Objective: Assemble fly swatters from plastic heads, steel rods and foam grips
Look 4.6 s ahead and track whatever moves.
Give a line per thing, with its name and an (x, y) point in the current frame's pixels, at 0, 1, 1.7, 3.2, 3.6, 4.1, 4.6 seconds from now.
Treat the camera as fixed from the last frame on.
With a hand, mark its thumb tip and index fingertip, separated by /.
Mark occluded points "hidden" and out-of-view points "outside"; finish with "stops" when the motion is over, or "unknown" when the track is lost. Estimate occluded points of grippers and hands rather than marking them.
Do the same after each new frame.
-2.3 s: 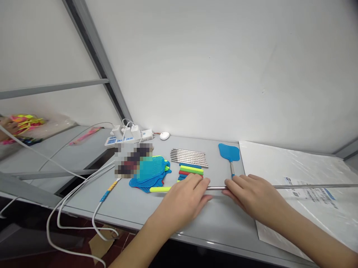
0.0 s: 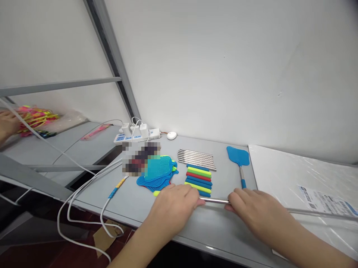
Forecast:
yellow-green fly swatter: (268, 208) (279, 203) (273, 190) (264, 196) (248, 186) (250, 197) (220, 178)
left hand: (202, 200)/(191, 205) (210, 186)/(204, 193) (174, 158)/(181, 167) (180, 175)/(181, 187) (159, 170)/(161, 178) (188, 175)/(189, 188) (168, 173)/(172, 182)
right hand: (230, 204)/(239, 209) (248, 202)/(257, 209) (235, 189)/(244, 195) (223, 195)/(228, 199) (250, 184)/(255, 191) (231, 195)/(235, 204) (260, 181)/(251, 162)

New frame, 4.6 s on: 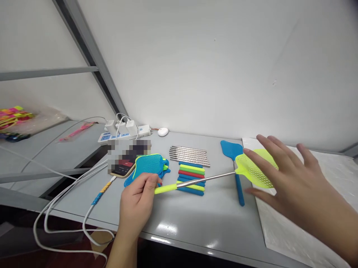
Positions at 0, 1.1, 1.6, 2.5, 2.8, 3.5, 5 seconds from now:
yellow-green fly swatter: (213, 177) (222, 155) (222, 164) (224, 169) (229, 168) stops
blue foam grip: (190, 191) (190, 191) (190, 191) (190, 191) (190, 191) (192, 193) (223, 215)
left hand: (155, 176)/(161, 185) (224, 166)/(221, 176) (234, 169)/(226, 175) (235, 172)/(227, 181) (235, 139)/(225, 149) (193, 207)/(188, 205) (219, 216)/(222, 211)
right hand: (254, 179)/(245, 159) (246, 151)/(253, 138) (238, 161)/(246, 173) (237, 162)/(241, 176) (238, 157)/(245, 172) unknown

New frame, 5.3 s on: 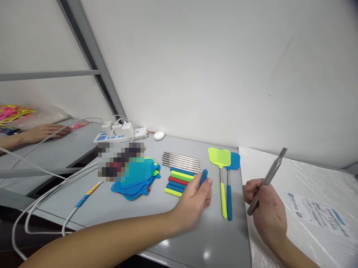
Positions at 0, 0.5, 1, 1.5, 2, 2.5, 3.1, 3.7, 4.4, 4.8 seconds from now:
blue foam grip: (201, 183) (196, 170) (199, 171) (208, 182) (198, 173) (191, 175) (191, 182) (194, 184) (215, 215) (210, 236)
telescopic steel rod: (267, 181) (242, 188) (248, 181) (237, 185) (228, 181) (219, 183) (216, 188) (217, 190) (247, 208) (233, 221)
left hand: (209, 178)/(212, 190) (198, 165)/(189, 166) (201, 167)/(198, 169) (211, 182)/(211, 181) (197, 163)/(202, 175) (184, 145)/(199, 165) (183, 152)/(197, 176) (189, 156)/(198, 179) (218, 223)/(213, 221) (217, 242)/(219, 229)
right hand: (258, 184)/(247, 190) (238, 182)/(227, 186) (246, 173)/(233, 174) (235, 179)/(233, 185) (233, 183)/(227, 182) (226, 193)/(222, 194) (223, 198)/(218, 193) (222, 197)/(217, 193) (248, 210)/(252, 200) (232, 197)/(243, 233)

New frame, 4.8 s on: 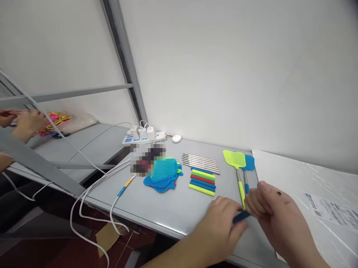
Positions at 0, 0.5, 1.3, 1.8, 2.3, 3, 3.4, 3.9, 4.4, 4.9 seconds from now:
blue foam grip: (238, 218) (235, 202) (202, 197) (184, 195) (140, 211) (153, 208) (201, 205) (207, 206) (208, 209) (208, 210)
telescopic steel rod: (257, 205) (246, 195) (222, 212) (176, 199) (137, 188) (150, 187) (209, 188) (215, 195) (216, 198) (218, 200)
blue plastic swatter head: (165, 168) (165, 168) (165, 168) (165, 168) (163, 174) (185, 182) (249, 168) stops
left hand: (243, 225)/(244, 216) (218, 207)/(216, 217) (217, 208)/(214, 218) (185, 187)/(193, 201) (131, 186)/(144, 202) (149, 186)/(156, 203) (210, 191)/(212, 206) (220, 203)/(219, 208) (219, 206)/(217, 200) (220, 208)/(220, 201)
right hand: (258, 184)/(268, 213) (243, 176)/(252, 199) (218, 208)/(235, 229) (176, 170)/(170, 164) (158, 188)/(161, 169) (198, 185)/(188, 179) (238, 171)/(237, 183) (245, 178)/(254, 190) (246, 176)/(254, 184) (247, 180)/(256, 187)

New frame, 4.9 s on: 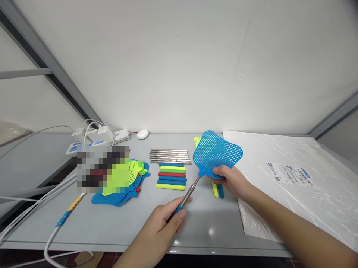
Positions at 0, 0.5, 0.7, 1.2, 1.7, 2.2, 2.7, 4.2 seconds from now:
blue foam grip: (174, 214) (175, 215) (176, 216) (199, 228) outside outside outside hidden
telescopic steel rod: (185, 199) (185, 201) (186, 201) (207, 198) (209, 225) (204, 229) (205, 218) hidden
blue plastic swatter head: (216, 153) (214, 156) (214, 157) (227, 143) (222, 154) (217, 158) (225, 136) (267, 119)
left hand: (185, 209)/(189, 197) (186, 208)/(193, 203) (187, 208)/(194, 211) (214, 178)/(218, 193) (208, 208)/(208, 234) (206, 196)/(212, 216) (202, 214)/(209, 238) unknown
right hand: (212, 170)/(221, 174) (202, 171)/(214, 185) (201, 172)/(215, 188) (207, 164)/(212, 177) (204, 182)/(212, 192) (200, 188)/(207, 200) (206, 169)/(220, 179) (240, 129)/(251, 147)

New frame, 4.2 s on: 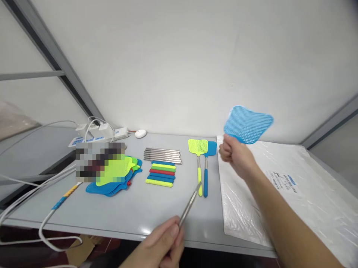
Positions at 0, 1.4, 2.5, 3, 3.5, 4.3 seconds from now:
telescopic steel rod: hidden (189, 207) (181, 220) (179, 224) (183, 223) (166, 230)
blue plastic swatter head: (247, 124) (208, 146) (203, 155) (202, 157) (201, 158) (194, 158)
right hand: (223, 133)/(232, 150) (205, 153)/(183, 154) (200, 158)/(183, 156) (197, 161)/(184, 159) (196, 164)/(182, 162) (180, 178)/(185, 193)

